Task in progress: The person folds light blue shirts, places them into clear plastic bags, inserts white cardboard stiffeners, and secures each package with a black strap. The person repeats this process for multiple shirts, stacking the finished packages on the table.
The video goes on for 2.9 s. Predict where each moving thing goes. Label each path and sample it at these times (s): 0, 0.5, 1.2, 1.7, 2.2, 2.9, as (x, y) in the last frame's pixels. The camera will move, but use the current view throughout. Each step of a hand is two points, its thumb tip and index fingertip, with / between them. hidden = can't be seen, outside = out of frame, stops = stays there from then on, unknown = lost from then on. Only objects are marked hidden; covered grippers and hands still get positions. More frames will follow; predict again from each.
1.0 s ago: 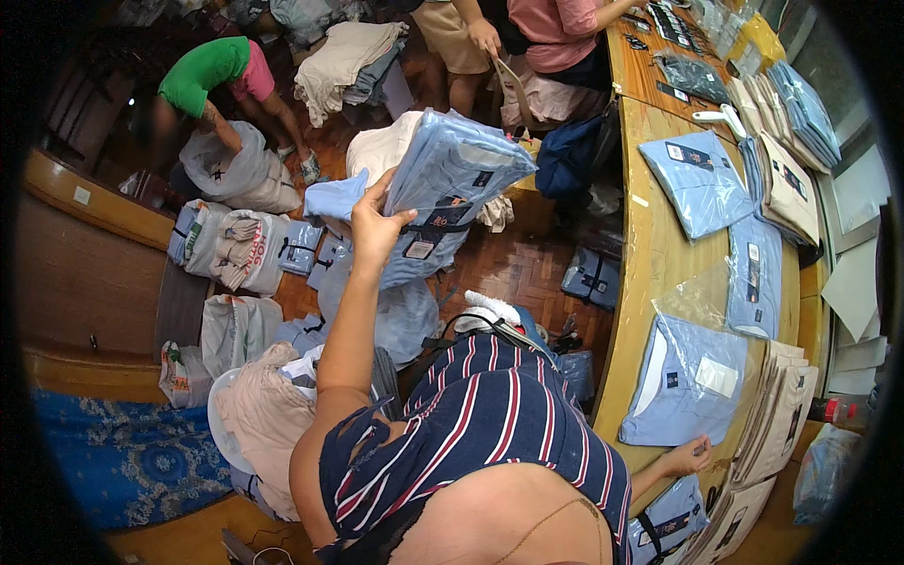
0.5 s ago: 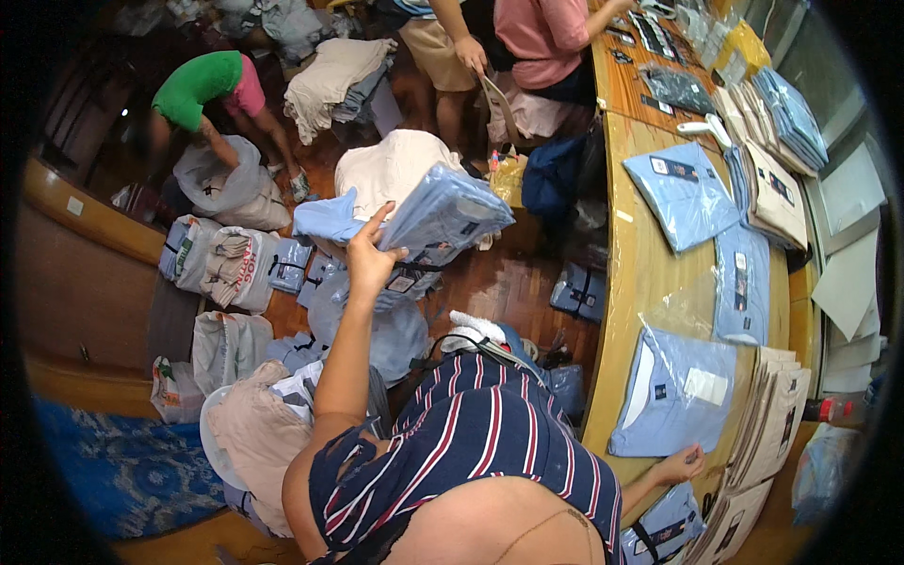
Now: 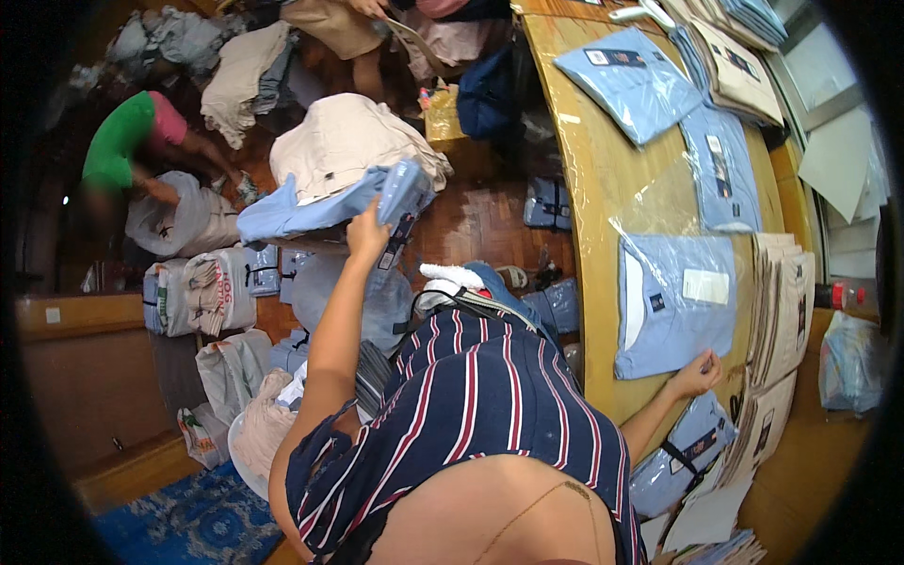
strapped bundle of packaged blue shirts: (400, 215) (494, 216) hidden hidden hidden hidden
clear plastic bag: (667, 257) (667, 257) (685, 290) (724, 347) (735, 370) (766, 333)
left hand: (385, 226)/(376, 196) (516, 185)/(522, 181) (656, 346)/(684, 335) (759, 305)/(783, 267) (785, 310)/(810, 277) (799, 293)/(837, 282)
right hand: (710, 351)/(713, 353) (709, 364)/(712, 366) (719, 401)/(718, 404) (783, 425)/(782, 421) (787, 461)/(789, 456) (813, 403)/(814, 402)

